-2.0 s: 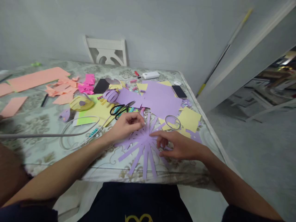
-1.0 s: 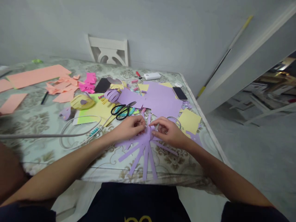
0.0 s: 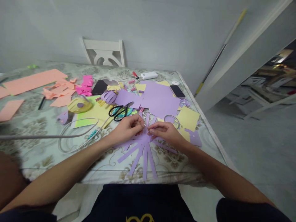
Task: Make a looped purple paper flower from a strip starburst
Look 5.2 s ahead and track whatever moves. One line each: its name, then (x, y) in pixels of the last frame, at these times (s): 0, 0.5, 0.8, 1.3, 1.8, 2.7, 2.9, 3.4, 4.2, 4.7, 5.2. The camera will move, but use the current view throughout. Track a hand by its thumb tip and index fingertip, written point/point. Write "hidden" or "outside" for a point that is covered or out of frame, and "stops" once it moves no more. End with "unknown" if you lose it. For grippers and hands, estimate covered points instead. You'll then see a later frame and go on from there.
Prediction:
left hand: (145, 126)/(143, 128) (147, 127)/(143, 130) (147, 129)/(145, 131) (148, 130)/(145, 133) (148, 131)/(145, 133) (147, 130)/(144, 133) (147, 130)/(144, 132) (148, 129)/(144, 132) (143, 131)/(144, 130) (147, 132)/(145, 134) (146, 130)/(145, 134)

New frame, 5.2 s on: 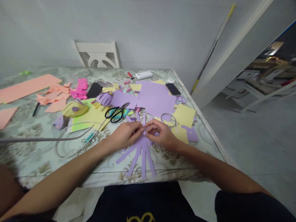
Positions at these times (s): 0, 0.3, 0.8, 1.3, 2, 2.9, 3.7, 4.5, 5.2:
right hand: (145, 134)/(145, 128) (145, 134)/(145, 131) (145, 135)/(146, 137) (145, 135)/(145, 136) (145, 132)/(147, 135) (145, 134)/(145, 134) stops

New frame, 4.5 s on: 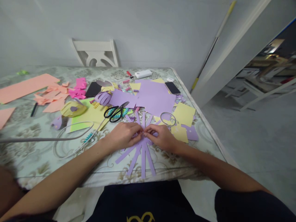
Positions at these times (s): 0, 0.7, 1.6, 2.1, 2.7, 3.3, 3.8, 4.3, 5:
left hand: (142, 134)/(140, 134) (142, 134)/(140, 133) (141, 133)/(139, 133) (144, 133)/(140, 134) (143, 132)/(140, 133) (141, 130)/(142, 132) (143, 129)/(143, 131) (143, 128)/(143, 130) (143, 131)/(141, 133)
right hand: (144, 134)/(144, 134) (146, 133)/(143, 134) (145, 132)/(144, 133) (146, 131)/(145, 131) (146, 131)/(144, 130) (146, 130)/(144, 129) (145, 130)/(144, 129) (146, 129)/(146, 128) (144, 132)/(147, 129)

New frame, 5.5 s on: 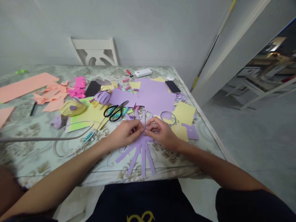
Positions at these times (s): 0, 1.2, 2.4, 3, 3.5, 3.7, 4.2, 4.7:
right hand: (145, 132)/(148, 127) (145, 131)/(148, 127) (144, 132)/(144, 133) stops

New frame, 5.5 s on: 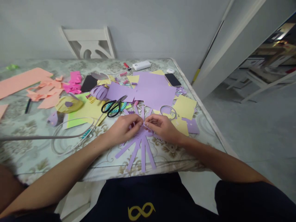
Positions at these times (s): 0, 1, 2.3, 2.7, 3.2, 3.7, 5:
left hand: (141, 124)/(142, 127) (139, 127)/(140, 129) (138, 121)/(128, 128) (143, 135)/(135, 130) (136, 131)/(145, 133) (144, 139)/(139, 139) (143, 125)/(141, 125)
right hand: (145, 124)/(146, 125) (144, 126)/(144, 127) (157, 105)/(159, 109) (157, 106)/(159, 109) (149, 116)/(150, 119) (146, 122)/(146, 121) (145, 124)/(144, 124)

